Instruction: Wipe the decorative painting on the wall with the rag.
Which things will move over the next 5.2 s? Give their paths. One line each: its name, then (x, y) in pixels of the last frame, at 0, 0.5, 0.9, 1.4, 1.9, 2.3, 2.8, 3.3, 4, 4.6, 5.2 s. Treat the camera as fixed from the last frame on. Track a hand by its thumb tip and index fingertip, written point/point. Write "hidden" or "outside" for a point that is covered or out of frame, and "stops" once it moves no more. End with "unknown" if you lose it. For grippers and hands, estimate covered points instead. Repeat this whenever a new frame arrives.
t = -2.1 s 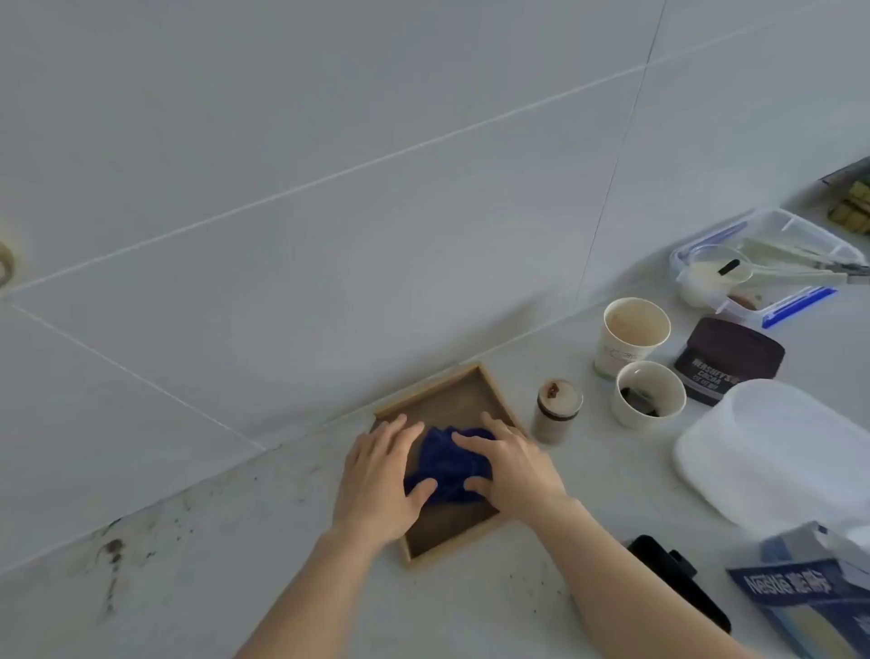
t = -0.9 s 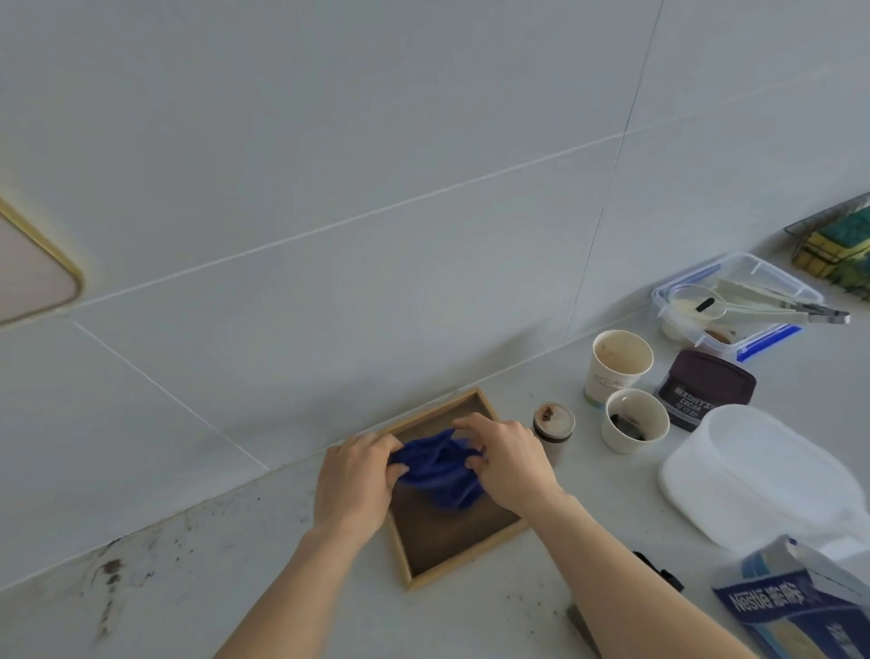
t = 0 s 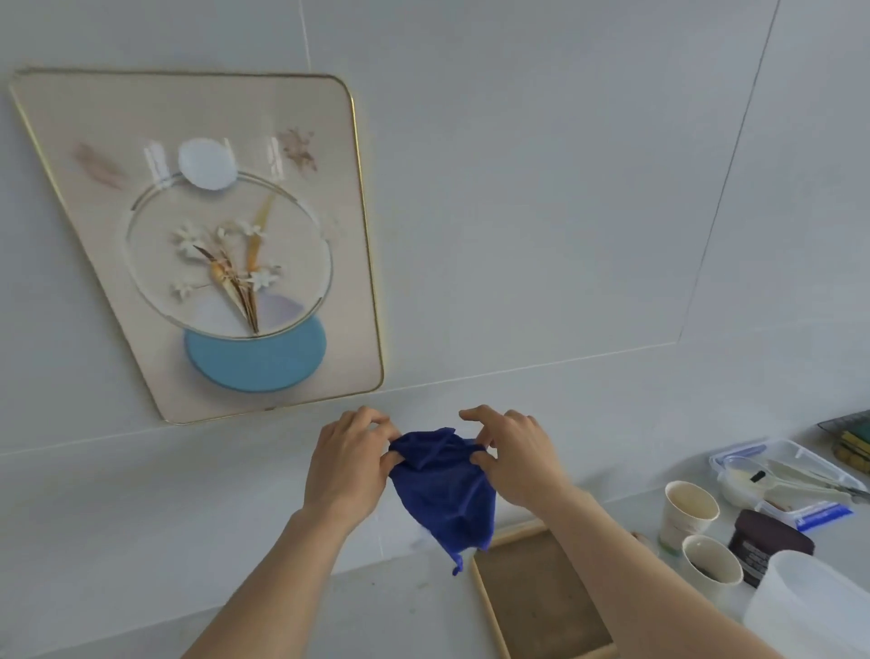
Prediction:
dark blue rag: (444, 486) (316, 471) (277, 396) (284, 366) (332, 216) (314, 209) (304, 208) (318, 220) (358, 319) (299, 151) (265, 134)
left hand: (399, 441)/(401, 429) (256, 416)/(265, 399) (265, 356)/(249, 334) (302, 312)/(248, 306) (266, 247)/(251, 209) (269, 240)/(237, 185) stops
right hand: (481, 446)/(463, 409) (363, 414)/(342, 377) (305, 307)/(315, 300) (286, 284)/(284, 274) (332, 221)/(336, 176) (324, 214)/(318, 183) (303, 205)/(313, 194) (321, 228)/(322, 213) (364, 329)/(357, 323) (314, 120)/(307, 98) (257, 130)/(270, 89)

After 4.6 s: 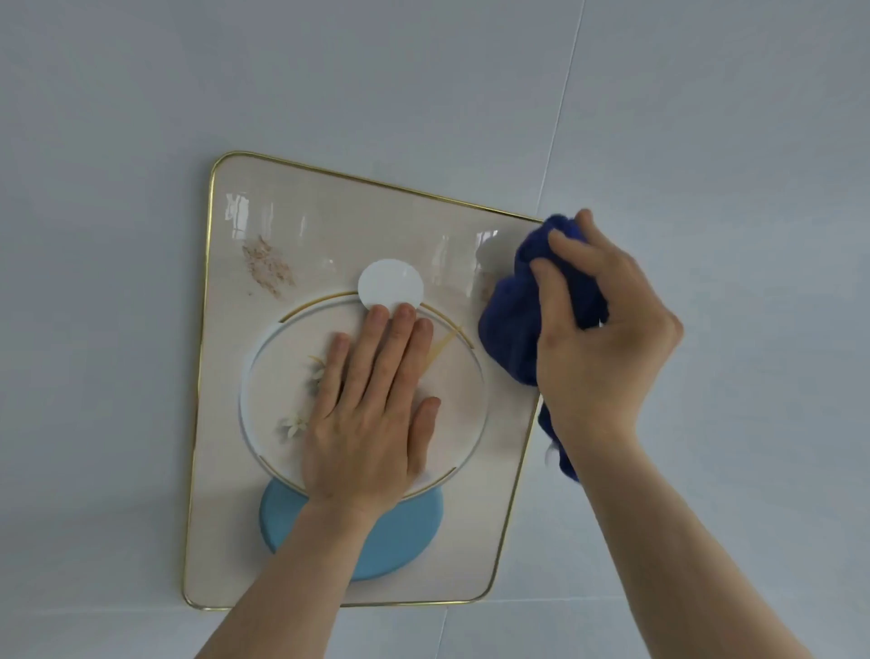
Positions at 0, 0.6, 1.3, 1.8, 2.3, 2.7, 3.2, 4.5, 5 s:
dark blue rag: (530, 306) (480, 273) (464, 275) (518, 285) (512, 284) (511, 296) (492, 363) (371, 293) (262, 327)
left hand: (424, 388)/(411, 318) (428, 388)/(413, 316) (427, 389)/(412, 317) (426, 389)/(410, 318) (427, 386)/(410, 318) (425, 387)/(410, 318) (424, 386)/(411, 318) (205, 300)/(161, 224) (206, 318)/(190, 244)
right hand: (554, 273)/(556, 249) (468, 265)/(491, 224) (469, 279)/(452, 254) (492, 300)/(502, 265) (492, 298)/(516, 253) (494, 313)/(503, 277) (488, 394)/(482, 361) (373, 260)/(358, 199) (245, 231)/(269, 171)

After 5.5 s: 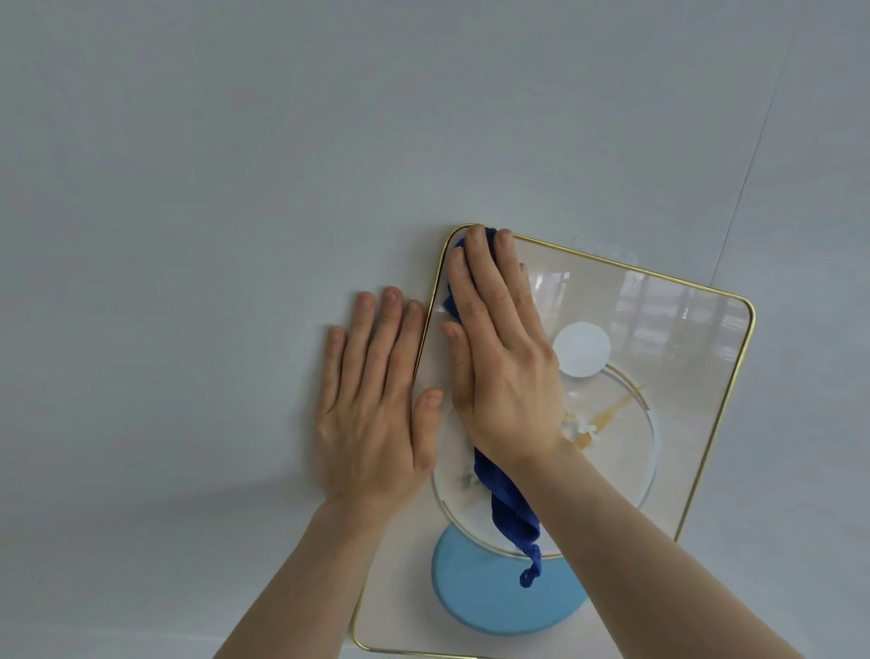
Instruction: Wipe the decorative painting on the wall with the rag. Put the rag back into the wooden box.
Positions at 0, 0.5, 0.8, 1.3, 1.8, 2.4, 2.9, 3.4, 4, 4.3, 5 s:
dark blue rag: (489, 455) (503, 524) (514, 543) (572, 562) (541, 448) (488, 563) (537, 637) (521, 631) outside outside outside
left hand: (426, 372)/(406, 303) (424, 370)/(400, 302) (424, 371)/(403, 302) (415, 369)/(402, 302) (421, 369)/(402, 302) (422, 374)/(402, 303) (417, 374)/(401, 304) (424, 371)/(401, 306) (546, 633)/(552, 540) outside outside
right hand: (462, 307)/(466, 253) (450, 372)/(434, 327) (452, 392)/(436, 354) (491, 421)/(451, 394) (543, 342)/(525, 297) (447, 406)/(438, 368) (484, 480)/(452, 450) (528, 518)/(508, 520) (586, 634)/(629, 616) outside outside

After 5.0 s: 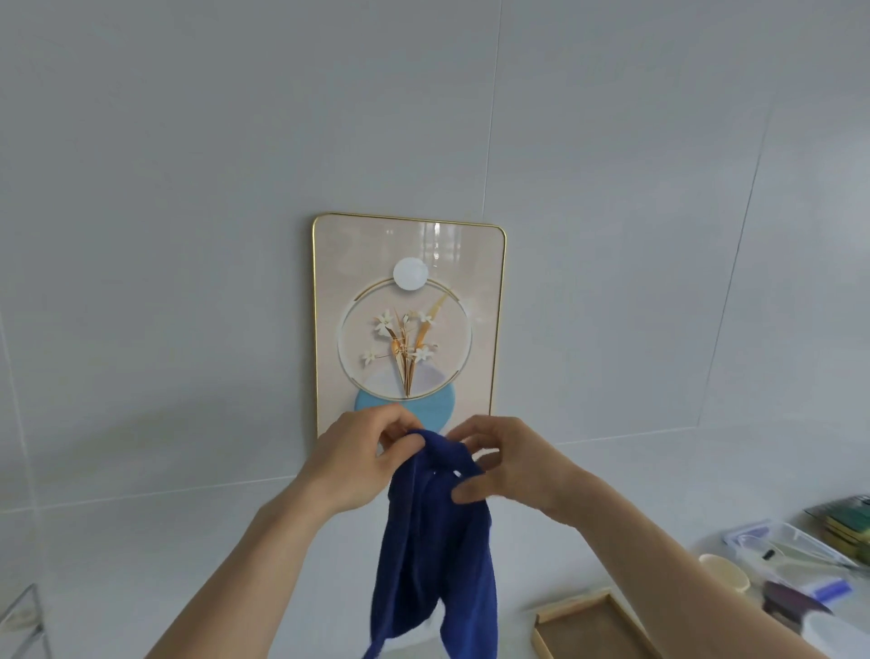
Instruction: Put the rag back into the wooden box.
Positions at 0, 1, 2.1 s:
dark blue rag: (434, 537) (566, 539) (621, 630)
left hand: (419, 436)/(422, 436) (516, 482)/(511, 487) (581, 603)/(586, 599)
right hand: (459, 500)/(449, 458) (597, 497)/(579, 483) (643, 611)/(629, 611)

